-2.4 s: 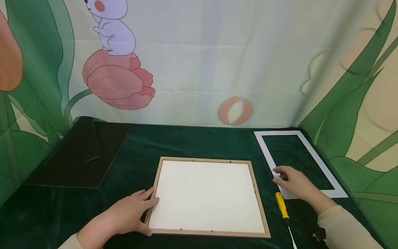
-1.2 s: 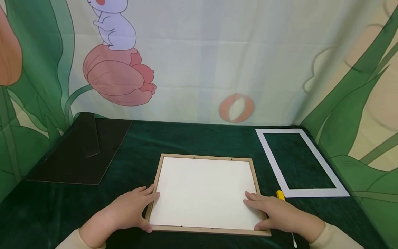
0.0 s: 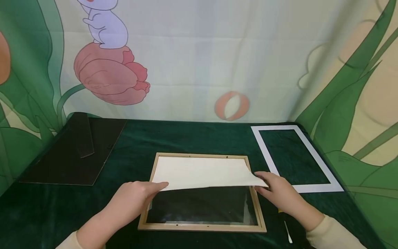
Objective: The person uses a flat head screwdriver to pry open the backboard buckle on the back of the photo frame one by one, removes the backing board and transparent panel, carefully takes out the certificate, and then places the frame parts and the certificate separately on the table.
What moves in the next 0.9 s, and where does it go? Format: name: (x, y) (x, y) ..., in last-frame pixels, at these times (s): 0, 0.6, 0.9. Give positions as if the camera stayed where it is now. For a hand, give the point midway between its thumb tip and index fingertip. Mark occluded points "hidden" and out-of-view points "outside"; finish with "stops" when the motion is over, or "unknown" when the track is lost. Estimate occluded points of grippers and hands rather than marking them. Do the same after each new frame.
red-bordered paper certificate: (205, 173) (196, 144) (182, 140)
transparent panel: (202, 202) (202, 202) (203, 190)
left hand: (165, 185) (150, 165) (136, 159)
right hand: (249, 180) (248, 190) (250, 185)

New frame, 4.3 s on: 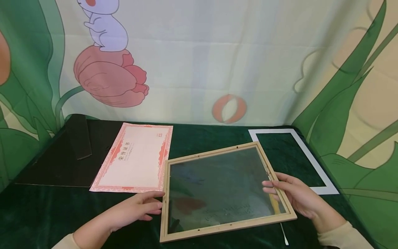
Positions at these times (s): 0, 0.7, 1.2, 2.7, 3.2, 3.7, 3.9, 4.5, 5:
wooden photo frame: (221, 190) (209, 189) (201, 188) (194, 190) stops
transparent panel: (221, 190) (209, 189) (201, 188) (194, 188) (194, 188) (194, 185) (194, 185) (203, 173) (223, 164)
left hand: (164, 192) (156, 187) (152, 179) (151, 176) (153, 180) (150, 177) (151, 178) (146, 176) (149, 175)
right hand: (265, 174) (255, 179) (250, 177) unknown

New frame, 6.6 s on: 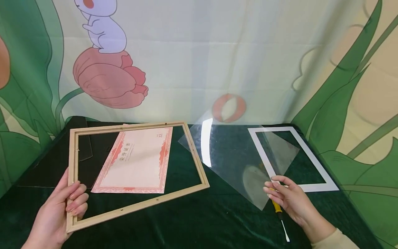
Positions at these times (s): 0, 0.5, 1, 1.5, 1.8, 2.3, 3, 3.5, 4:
wooden photo frame: (134, 172) (112, 167) (124, 168) (133, 170) (142, 170) (150, 173) (169, 175) (191, 183) (194, 195)
transparent panel: (239, 154) (240, 157) (241, 158) (234, 159) (232, 158) (227, 157) stops
left hand: (86, 167) (66, 166) (78, 166) (85, 166) (91, 166) (100, 167) (124, 167) (145, 175) (152, 186)
right hand: (266, 176) (262, 177) (260, 176) (247, 178) (241, 179) (230, 180) (228, 182) (244, 187) (244, 203)

